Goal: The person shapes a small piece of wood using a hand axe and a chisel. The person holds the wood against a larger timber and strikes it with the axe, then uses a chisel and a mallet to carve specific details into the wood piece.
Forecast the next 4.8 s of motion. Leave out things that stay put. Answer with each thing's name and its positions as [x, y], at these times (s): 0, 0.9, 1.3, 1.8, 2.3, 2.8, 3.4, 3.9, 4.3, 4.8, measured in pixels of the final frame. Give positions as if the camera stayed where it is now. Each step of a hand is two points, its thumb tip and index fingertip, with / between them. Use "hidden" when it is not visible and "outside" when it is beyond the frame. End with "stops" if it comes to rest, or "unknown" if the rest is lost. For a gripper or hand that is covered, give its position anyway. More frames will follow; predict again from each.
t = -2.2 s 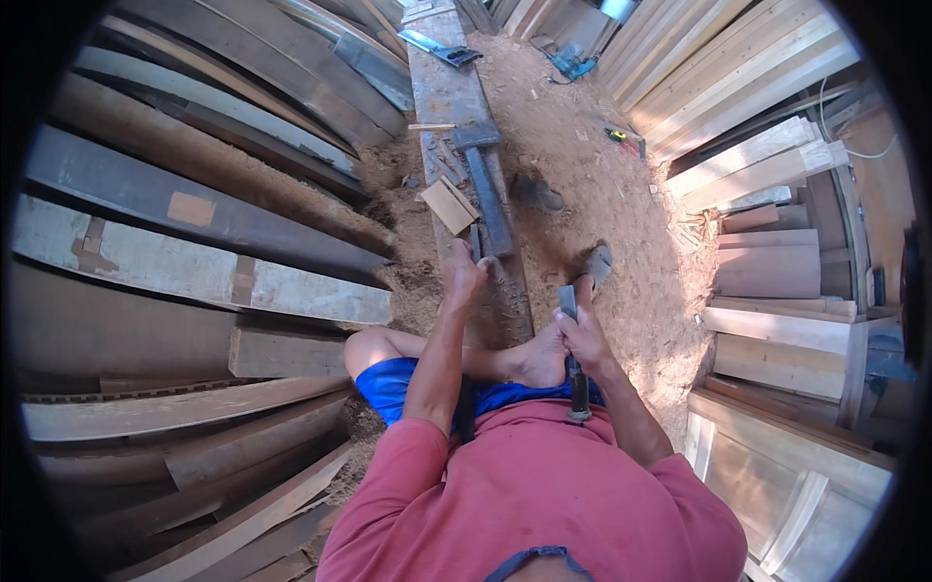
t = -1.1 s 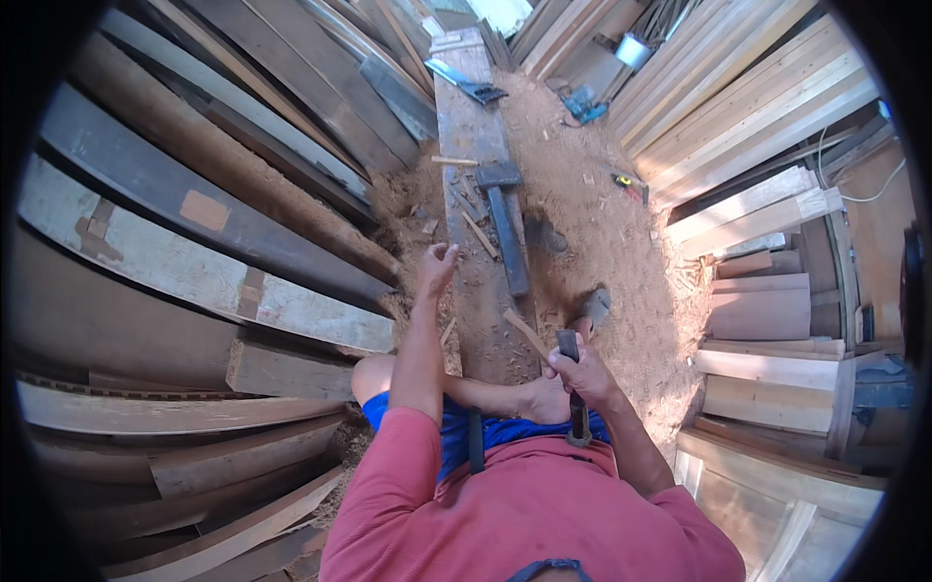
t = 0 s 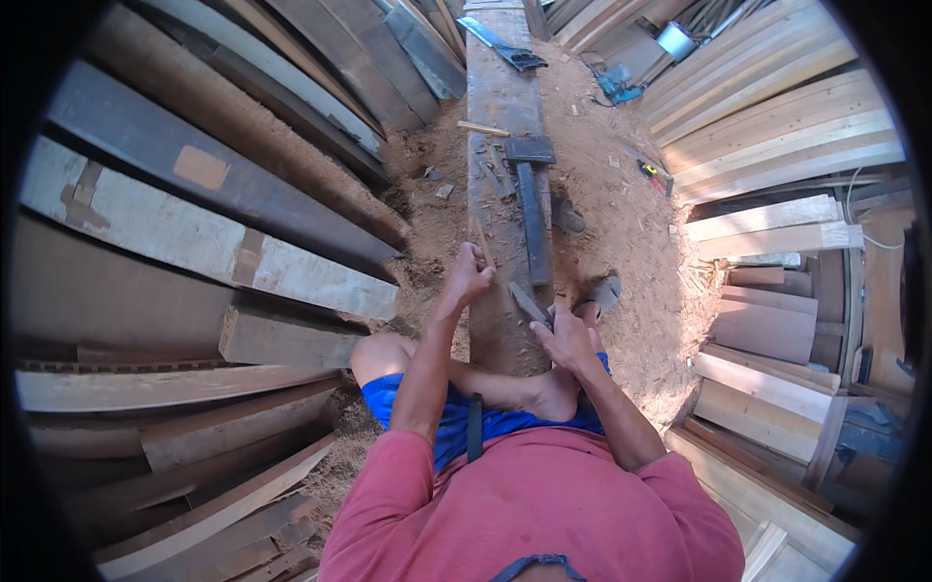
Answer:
chisel with a dark handle and worn round butt: [539, 313] [571, 225] [575, 217] [567, 277] [578, 349] [554, 312] [552, 229] [558, 215] [558, 218] [567, 220]
small flat rectangular wood block: [470, 216] [470, 216] [462, 232] [431, 204] [423, 287] [461, 308] [496, 320] [499, 321] [499, 326] [514, 323]
narrow split strip of wood: hidden [520, 321] [520, 321] [520, 321] [513, 309] [523, 292] [505, 216] stops
left hand: [492, 267]/[480, 257] [467, 265]/[465, 263] [484, 274]/[480, 268] [440, 239]/[436, 231] [423, 292]/[427, 284] [467, 311]/[468, 304] [493, 325]/[484, 333] [506, 317]/[476, 306] [504, 322]/[465, 304] [520, 315]/[478, 291]
right hand: [538, 326]/[554, 320] [567, 221]/[567, 226] [568, 216]/[568, 221] [558, 213]/[561, 218] [526, 330]/[536, 322] [534, 315]/[546, 308] [524, 223]/[553, 206] [524, 221]/[550, 205] [524, 222]/[550, 204] [531, 224]/[563, 206]

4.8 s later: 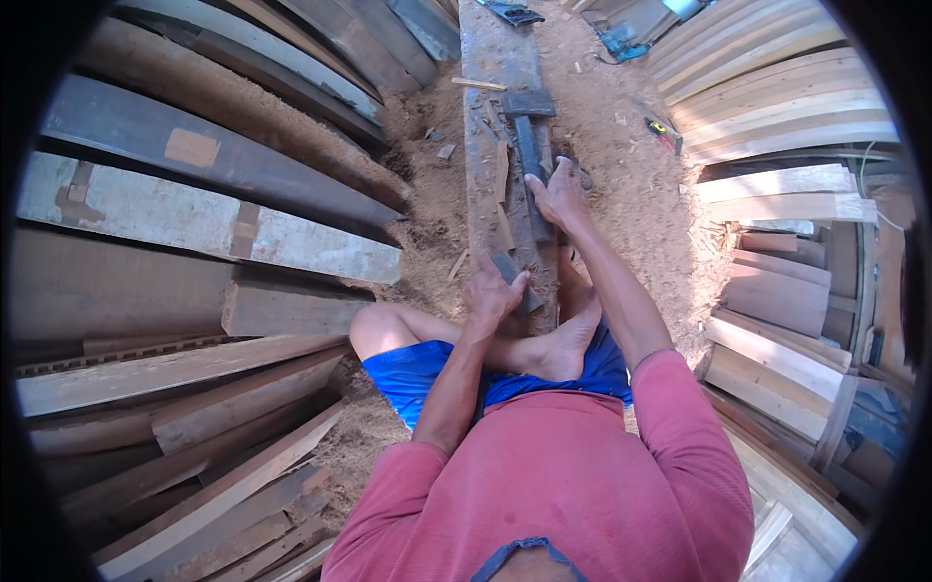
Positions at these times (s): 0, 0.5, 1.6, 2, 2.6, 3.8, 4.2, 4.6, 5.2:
chisel with a dark handle and worn round butt: [568, 175] [548, 290] [400, 273] [390, 274] [366, 274] [445, 248] [471, 243] [477, 247] [488, 253]
hand axe with a dark handle: [527, 148] [527, 148] [527, 148] [527, 148] [527, 148] [531, 158] [543, 146] [589, 155] [737, 291]
left hand: [522, 274]/[478, 251] [548, 327]/[548, 281] [441, 241]/[414, 221] [427, 247]/[401, 228] [407, 243]/[382, 226] [487, 232]/[467, 218] [506, 225]/[495, 222] [511, 229]/[501, 228] [523, 241]/[511, 241]
right hand: [530, 180]/[564, 161] [539, 217]/[534, 226] [505, 306]/[521, 278] [507, 290]/[534, 264] [539, 288]/[549, 262] [538, 200]/[559, 176] [548, 184]/[568, 172] [589, 226]/[597, 209] [652, 325]/[687, 296]

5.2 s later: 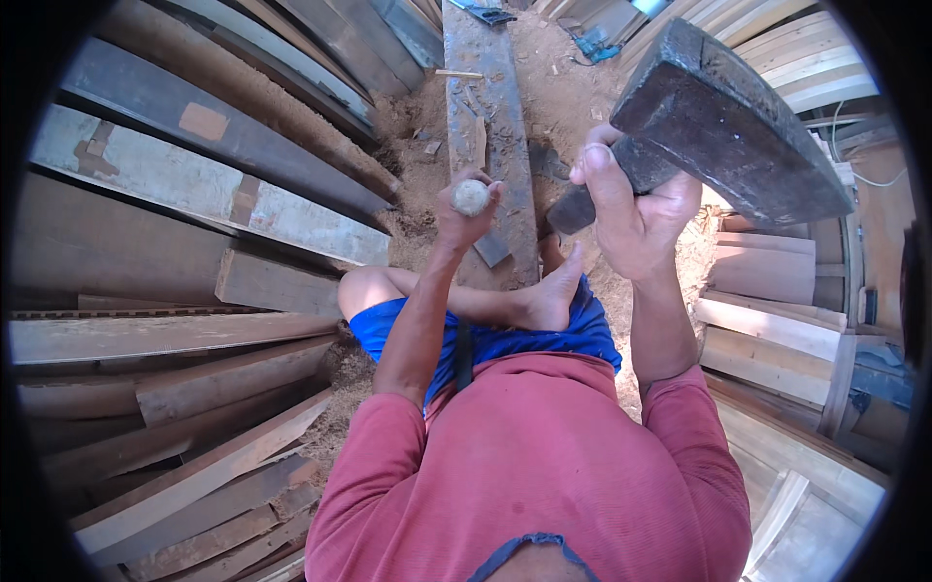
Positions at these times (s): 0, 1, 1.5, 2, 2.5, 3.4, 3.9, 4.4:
chisel with a dark handle and worn round butt: [469, 198] [474, 195] [471, 197] [485, 205] [446, 159] [464, 195] [474, 225] [478, 209]
hand axe with a dark handle: [677, 145] [677, 137] [583, 110] [540, 225] [526, 281] [634, 233] [738, 195] [537, 196]
left hand: [500, 185]/[490, 187] [503, 192]/[496, 187] [500, 196]/[496, 189] [510, 206]/[506, 197] [464, 145]/[463, 145] [493, 188]/[490, 183] [503, 220]/[502, 209] [505, 211]/[503, 199]
right hand: [595, 150]/[615, 119] [548, 142]/[559, 133] [516, 158]/[523, 129] [498, 240]/[508, 228] [485, 279]/[498, 270] [576, 224]/[600, 213] [724, 158]/[726, 152] [492, 233]/[502, 212]

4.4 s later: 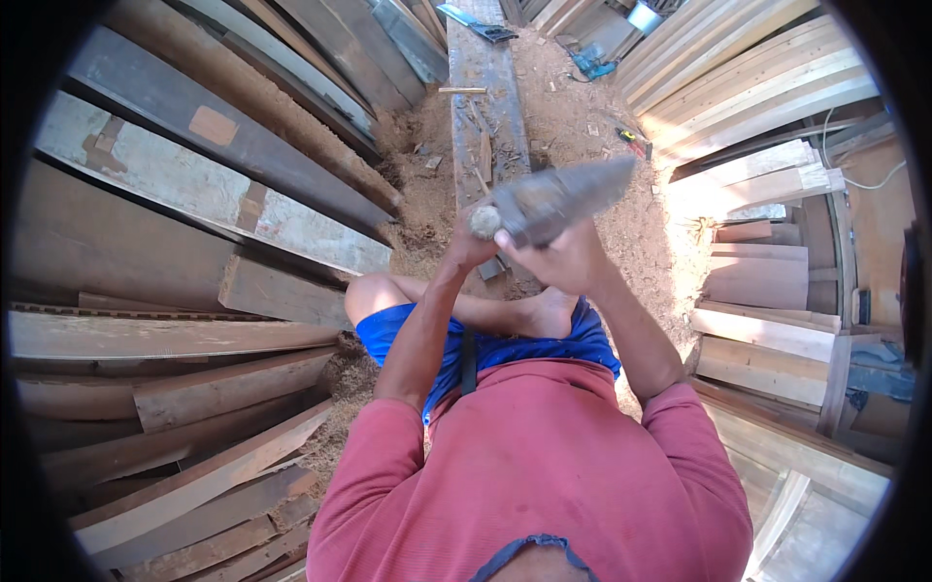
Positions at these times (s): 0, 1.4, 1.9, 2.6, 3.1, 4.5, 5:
chisel with a dark handle and worn round butt: [485, 221] [464, 204] [439, 245] [432, 251] [461, 247] [457, 235] [459, 258]
hand axe with a dark handle: [553, 204] [524, 246] [549, 223] [514, 252] stops
small flat rectangular wood block: [491, 266] [491, 266] [491, 266] [480, 262] hidden [568, 148] [484, 227]
left hand: [510, 223]/[509, 211] [477, 199]/[475, 187] [482, 239]/[472, 220] [470, 247]/[468, 225] [468, 255]/[463, 234] [465, 240]/[456, 225] [466, 256]/[469, 233]
right hand: [505, 240]/[514, 221] [501, 291]/[514, 283] [531, 237]/[538, 239] [492, 242]/[495, 221] [482, 246]/[482, 227] [575, 139]/[576, 135] [495, 225]/[488, 233]

